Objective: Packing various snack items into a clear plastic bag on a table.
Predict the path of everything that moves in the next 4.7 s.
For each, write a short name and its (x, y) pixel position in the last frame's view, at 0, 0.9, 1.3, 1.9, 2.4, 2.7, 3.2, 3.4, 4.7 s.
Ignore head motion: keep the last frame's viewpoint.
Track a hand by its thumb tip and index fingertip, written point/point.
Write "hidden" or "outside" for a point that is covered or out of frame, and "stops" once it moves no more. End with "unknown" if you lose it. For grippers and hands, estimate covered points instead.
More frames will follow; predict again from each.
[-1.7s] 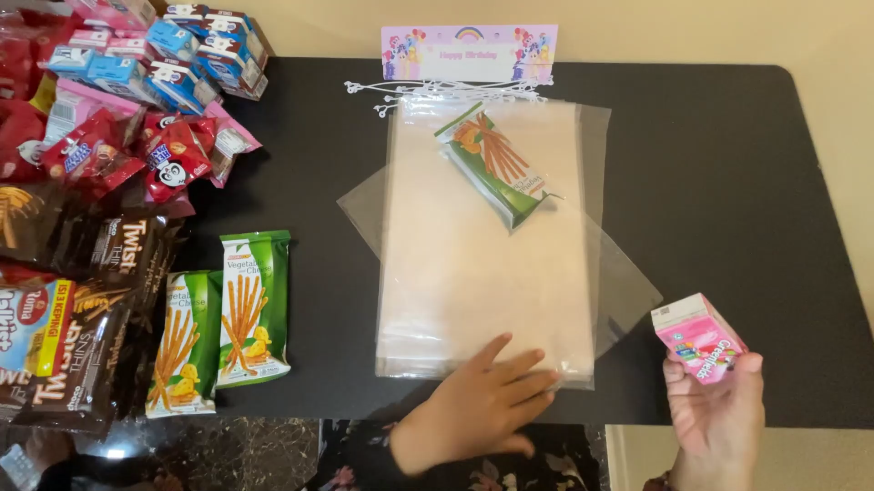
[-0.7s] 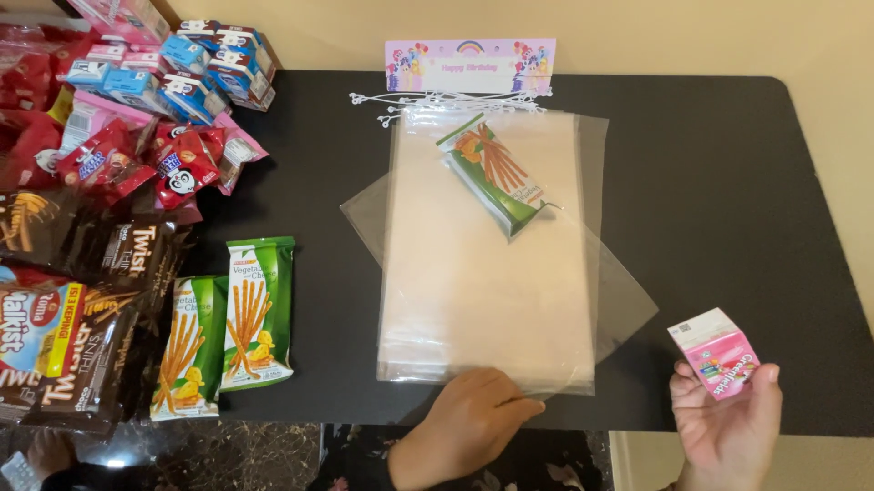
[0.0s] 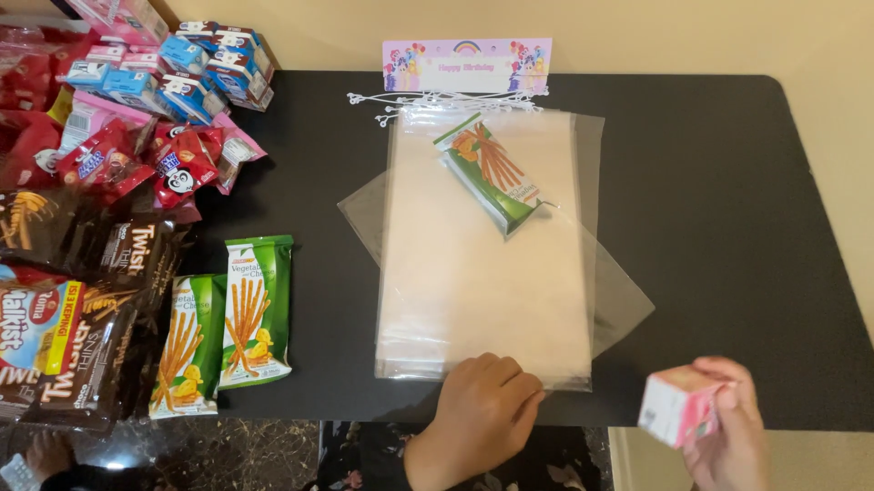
pink milk carton: (681, 406) (574, 346) (546, 316) (535, 321) (506, 281) (501, 265) (480, 236) (476, 228) (455, 189)
left hand: (540, 389)/(532, 397) (540, 390)/(539, 406) (541, 391)/(537, 408) (538, 393)/(533, 410) (542, 394)/(532, 409) (542, 397)/(533, 412) (547, 402)/(536, 418) (550, 403)/(534, 420) (581, 384)/(584, 387)
right hand: (723, 395)/(699, 368) (579, 379)/(598, 338) (542, 346)/(566, 307) (536, 357)/(557, 308) (490, 311)/(519, 324) (512, 303)/(511, 311) (485, 318)/(484, 274) (483, 308)/(485, 264) (453, 261)/(463, 228)

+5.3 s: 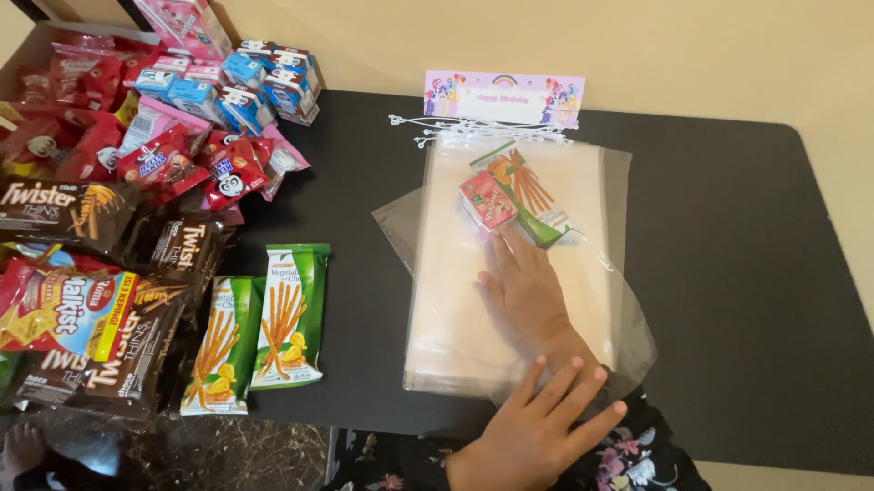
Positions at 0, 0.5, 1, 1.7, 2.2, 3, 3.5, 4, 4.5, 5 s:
left hand: (580, 428)/(620, 406) (594, 440)/(612, 407) (599, 445)/(616, 405) (598, 438)/(621, 407) (607, 450)/(620, 409) (547, 393)/(567, 354) (467, 234)/(449, 198) (474, 238)/(452, 201) stops
right hand: (485, 273)/(496, 233) (485, 264)/(491, 226) (485, 260)/(489, 227) (477, 263)/(487, 225) (475, 265)/(490, 224) (477, 268)/(489, 224) (457, 257)/(460, 220) (462, 236)/(455, 210) (468, 243)/(468, 206) (474, 251)/(475, 216)

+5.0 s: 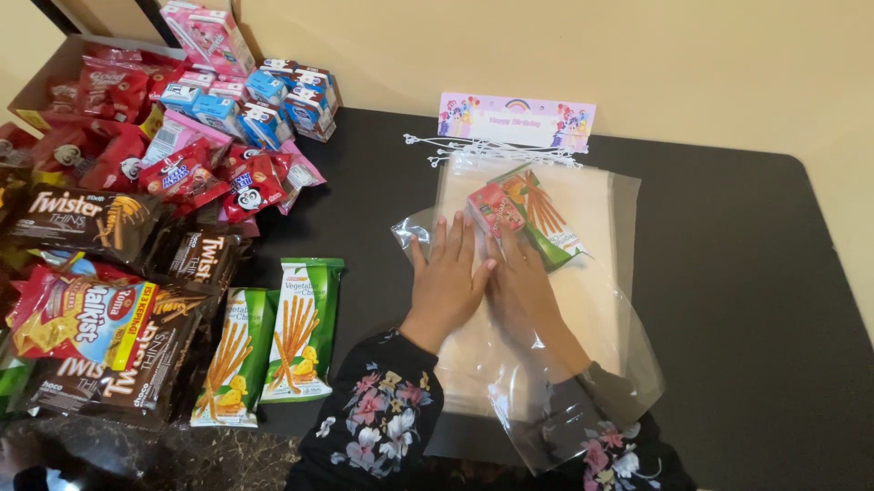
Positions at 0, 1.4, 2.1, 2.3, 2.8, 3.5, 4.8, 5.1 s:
left hand: (495, 260)/(470, 223) (493, 265)/(471, 224) (509, 273)/(498, 227) (511, 276)/(507, 236) (510, 274)/(505, 237) (510, 275)/(507, 235) (511, 279)/(507, 233) (512, 277)/(499, 230)
right hand: (486, 271)/(488, 236) (480, 287)/(485, 255) (489, 288)/(499, 244) (481, 276)/(491, 227) (486, 284)/(505, 241) (503, 274)/(494, 242) (499, 283)/(497, 250) (497, 286)/(491, 246)

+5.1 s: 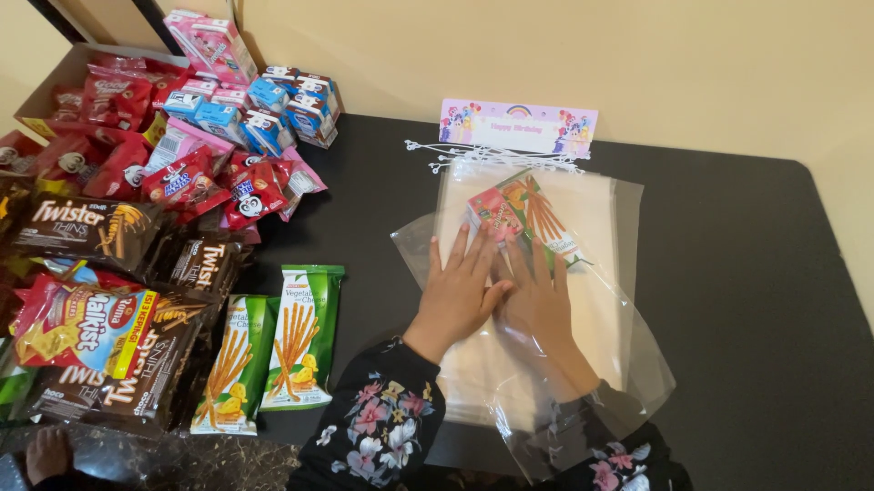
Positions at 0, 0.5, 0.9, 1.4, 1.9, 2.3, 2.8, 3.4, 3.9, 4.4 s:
left hand: (513, 284)/(500, 236) (512, 285)/(501, 237) (513, 283)/(501, 237) (513, 284)/(500, 238) (513, 282)/(502, 238) (511, 284)/(501, 238) (508, 284)/(500, 236) (527, 373)/(518, 311) (539, 475)/(545, 409) (527, 478)/(534, 417)
right hand: (499, 292)/(493, 252) (511, 278)/(500, 251) (506, 277)/(497, 248) (509, 283)/(508, 250) (497, 306)/(502, 263) (490, 339)/(504, 292) (547, 433)/(542, 381) outside/(611, 477) (635, 387)/(632, 348) (596, 404)/(634, 346)

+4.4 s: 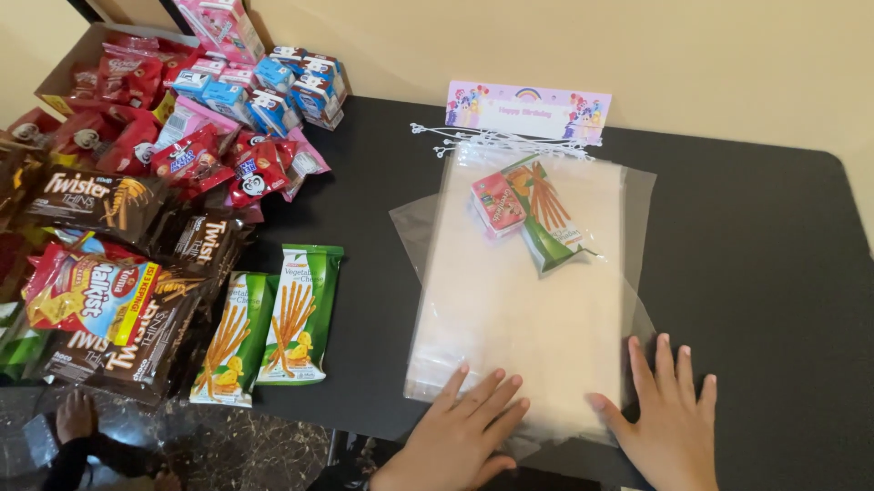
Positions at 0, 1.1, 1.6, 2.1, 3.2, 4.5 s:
red Hello Panda packet: (193, 161) (193, 161) (193, 161) (193, 161) (207, 155) (270, 117)
left hand: (514, 465)/(524, 404) (229, 122)/(208, 91) (231, 119)/(223, 97) (244, 130)/(232, 87) (214, 160)/(189, 146) (275, 82)/(261, 115)
right hand: (592, 396)/(635, 339) (627, 414)/(655, 382) unknown

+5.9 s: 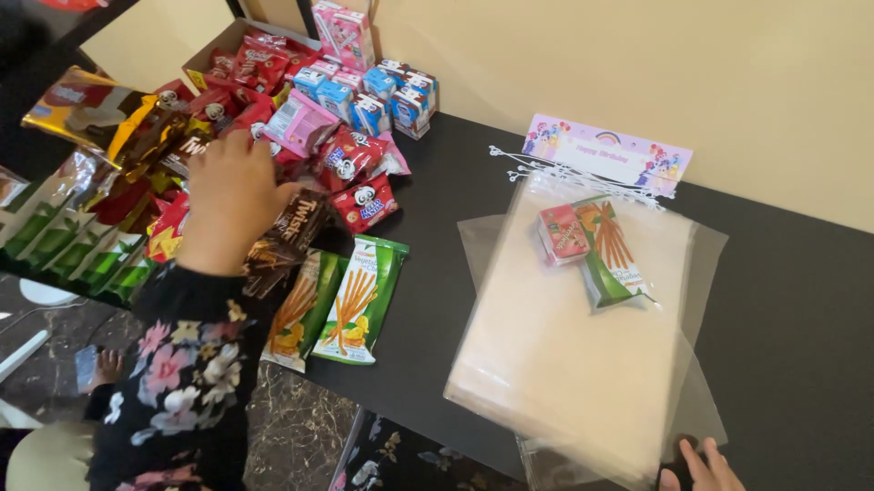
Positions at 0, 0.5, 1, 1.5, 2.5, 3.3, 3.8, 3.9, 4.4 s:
brown Twister Thins pack: (188, 153) (219, 161) (252, 166) (592, 295) (589, 295) (561, 295) (557, 305) stops
left hand: (306, 185)/(258, 150) (256, 199)/(233, 156) (260, 215)/(254, 177) (569, 349)/(589, 332) (561, 333)/(567, 293) (533, 295)/(542, 276) (512, 269)/(530, 283) (510, 268)/(527, 284) (540, 306)/(533, 261)
right hand: (662, 458)/(683, 442) (664, 453)/(678, 444) (690, 472)/(714, 451) (632, 348)/(610, 294) (626, 313)/(629, 287) (624, 330)/(613, 311) (622, 316)/(610, 304) (621, 313)/(609, 304) (611, 307)/(599, 304)

